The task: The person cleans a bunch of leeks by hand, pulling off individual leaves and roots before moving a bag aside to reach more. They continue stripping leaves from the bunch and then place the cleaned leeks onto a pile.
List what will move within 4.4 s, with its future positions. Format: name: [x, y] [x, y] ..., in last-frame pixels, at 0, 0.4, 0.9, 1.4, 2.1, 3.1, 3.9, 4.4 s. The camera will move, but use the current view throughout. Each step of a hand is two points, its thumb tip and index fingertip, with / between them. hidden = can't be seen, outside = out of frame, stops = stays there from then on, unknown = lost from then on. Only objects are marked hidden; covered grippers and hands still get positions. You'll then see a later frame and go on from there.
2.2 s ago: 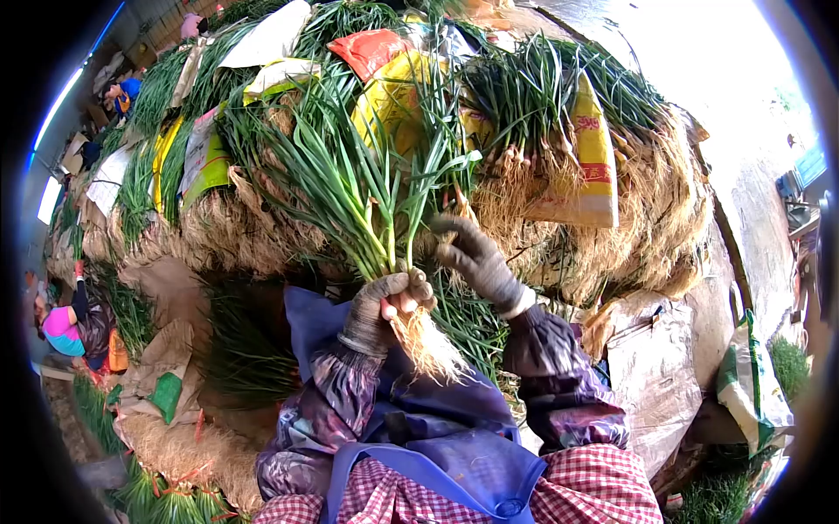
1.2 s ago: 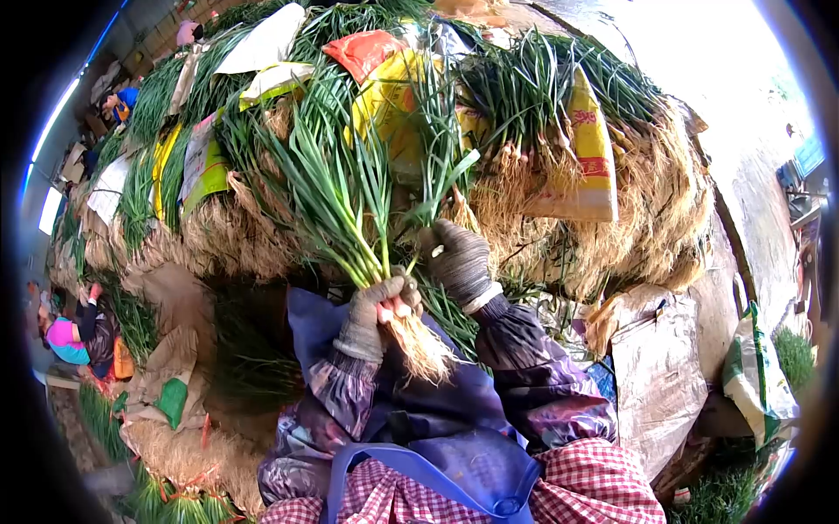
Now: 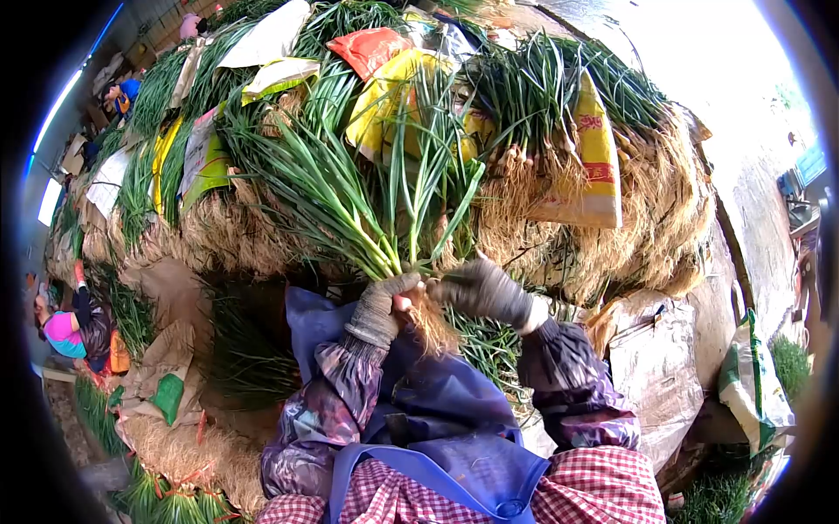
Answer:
bunch of green leeks: [380, 236] [345, 235] [339, 226] [348, 220] [351, 233] [352, 239] [348, 238] [361, 240]
left hand: [411, 276]/[413, 272] [365, 274]/[375, 269] [365, 262]/[376, 252] [371, 252]/[376, 251] [390, 269]/[389, 269] [384, 281]/[391, 278] [378, 272]/[390, 264] [378, 279]/[391, 275]
right hand: [439, 287]/[436, 278] [469, 247]/[467, 250] [446, 215]/[450, 216] [412, 260]/[412, 251] [443, 224]/[433, 234] [473, 315]/[477, 300] [440, 250]/[446, 252] [396, 224]/[388, 237]

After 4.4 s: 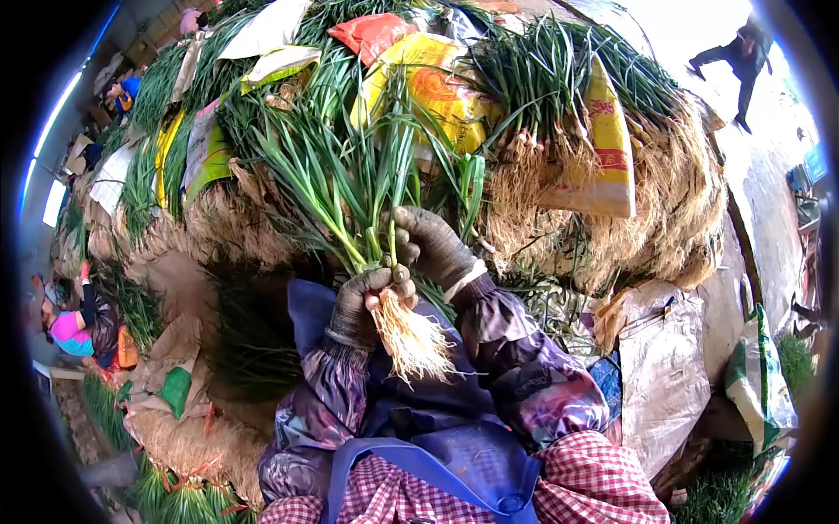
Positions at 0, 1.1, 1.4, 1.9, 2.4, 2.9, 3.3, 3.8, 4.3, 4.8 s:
bunch of green leeks: [364, 229] [339, 229] [332, 233] [308, 227] [305, 174] [359, 165] [381, 177] [369, 197] [379, 197] [368, 188]
left hand: [383, 270]/[396, 265] [355, 263]/[376, 239] [344, 267]/[365, 252] [325, 274]/[332, 275] [329, 224]/[354, 183] [399, 199]/[414, 183] [427, 206]/[445, 201] [398, 227]/[409, 228] [407, 229]/[420, 231] [422, 244]/[422, 254]
right hand: [401, 212]/[392, 226] [469, 282]/[480, 266] [456, 271]/[464, 265] [441, 197]/[431, 172] [480, 260]/[484, 252] [525, 188]/[528, 143] [509, 151]/[514, 142] [427, 174]/[421, 184] [472, 257]/[475, 244] [435, 188]/[446, 185]

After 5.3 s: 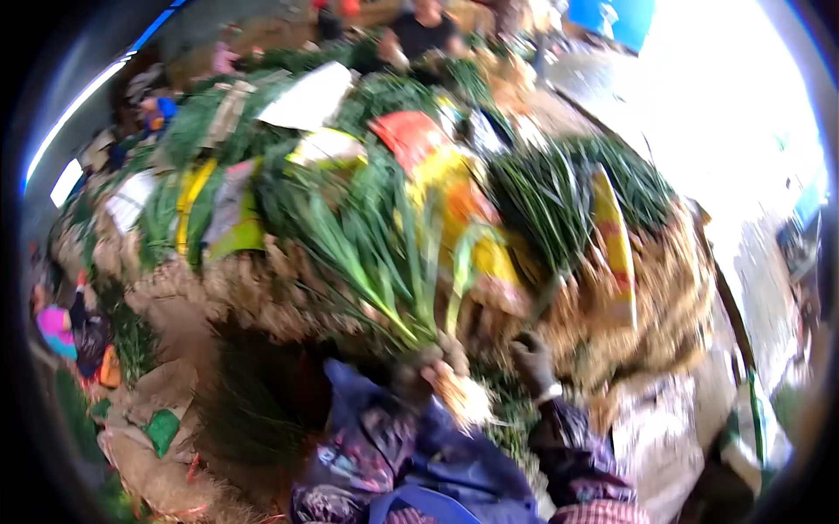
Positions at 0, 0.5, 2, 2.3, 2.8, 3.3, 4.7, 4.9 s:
bunch of green leeks: [404, 301] [432, 309] [420, 318] [415, 310] [410, 302] [406, 305] [421, 318] [416, 319]
left hand: [435, 348]/[442, 359] [460, 346]/[470, 336] [436, 348]/[453, 332] [438, 348]/[447, 354] [452, 354]/[461, 352] [433, 350]/[451, 346] [444, 358]/[452, 354] [433, 350]/[448, 345]
right hand: [507, 357]/[507, 356] [549, 283]/[562, 283] [479, 360]/[488, 366] [486, 319]/[508, 317] [476, 311]/[473, 316] [503, 314]/[496, 313] [473, 332]/[472, 337] [493, 362]/[492, 358]

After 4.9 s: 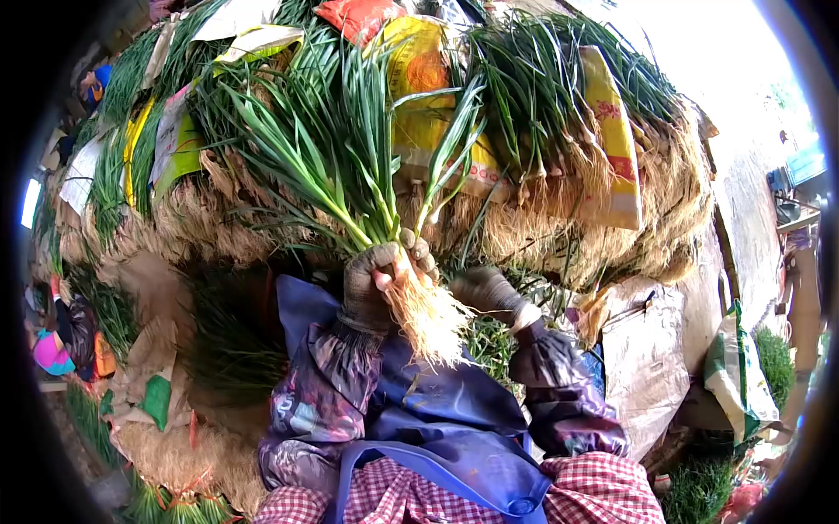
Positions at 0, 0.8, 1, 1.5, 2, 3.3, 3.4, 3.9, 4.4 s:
bunch of green leeks: [364, 210] [363, 208] [367, 203] [385, 204] [389, 203] [391, 212] [393, 210] [375, 203] [389, 208]
left hand: [390, 250]/[411, 241] [383, 250]/[403, 241] [388, 246]/[413, 220] [409, 251]/[422, 256] [406, 249]/[431, 249] [406, 246]/[434, 248] [412, 247]/[435, 249] [388, 244]/[426, 239] [412, 250]/[429, 256]
right hand: [473, 257]/[472, 252] [446, 287]/[449, 284] [470, 278]/[474, 262] [452, 202]/[461, 202] [518, 156]/[521, 157] [457, 213]/[465, 213] [442, 223]/[454, 221] [483, 150]/[500, 153] [461, 191]/[468, 195]

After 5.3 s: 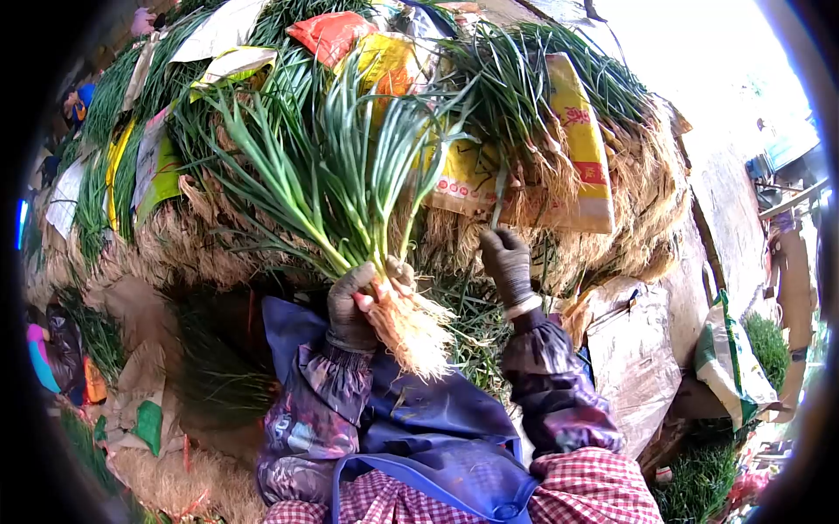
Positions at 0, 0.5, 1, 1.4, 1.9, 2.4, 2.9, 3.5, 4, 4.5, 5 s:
bunch of green leeks: [357, 228] [367, 226] [361, 229] [350, 226] [358, 229] [347, 216] [364, 216] [373, 224] [370, 228] [360, 222] [372, 216]
left hand: [366, 266]/[392, 270] [378, 257]/[405, 253] [374, 263]/[403, 261] [351, 269]/[386, 269] [362, 267]/[399, 247] [350, 265]/[394, 242] [379, 257]/[416, 246] [372, 262]/[414, 259] [384, 268]/[404, 272] [365, 261]/[394, 257] [377, 258]/[421, 242]
right hand: [471, 239]/[471, 243] [452, 230]/[465, 228] [424, 228]/[419, 239] [409, 219]/[402, 234] [460, 244]/[482, 226] [496, 215]/[499, 208] [528, 167]/[532, 172] [431, 221]/[412, 231] [424, 217]/[438, 214] [517, 202]/[521, 198] [466, 247]/[470, 245]

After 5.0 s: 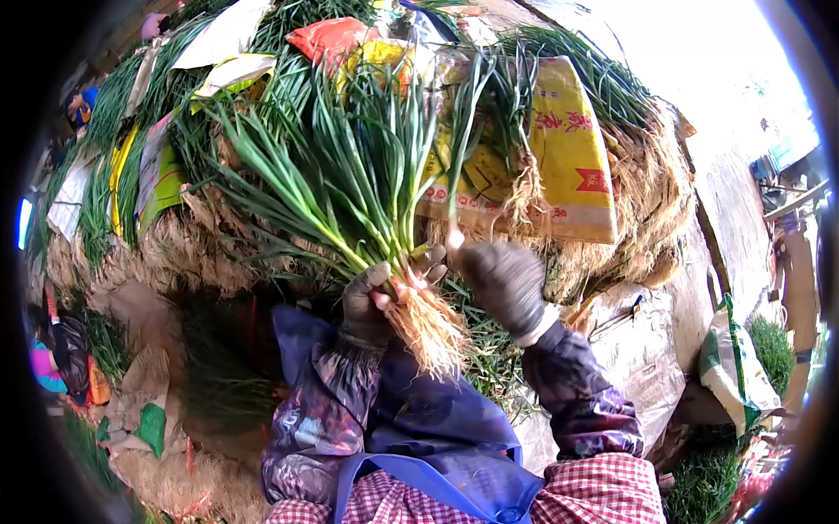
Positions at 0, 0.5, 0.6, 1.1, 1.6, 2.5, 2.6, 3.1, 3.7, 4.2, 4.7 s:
bunch of green leeks: [370, 228] [369, 234] [373, 236] [361, 232] [359, 229] [352, 241] [354, 237] [361, 235] [352, 235] [360, 230] [370, 236]
left hand: [374, 271]/[420, 254] [366, 274]/[402, 268] [370, 273]/[408, 264] [355, 271]/[389, 257] [353, 269]/[400, 249] [343, 272]/[386, 259] [345, 273]/[392, 259] [362, 276]/[395, 267] [348, 279]/[385, 273] [349, 274]/[404, 253] [353, 276]/[401, 270]
right hand: [464, 259]/[468, 256] [441, 236]/[436, 243] [455, 246]/[447, 252] [523, 184]/[538, 182] [517, 156]/[525, 164] [467, 259]/[465, 264] [442, 277]/[437, 283] [408, 221]/[422, 223] [467, 244]/[479, 253] [481, 190]/[496, 195] [425, 268]/[427, 257]

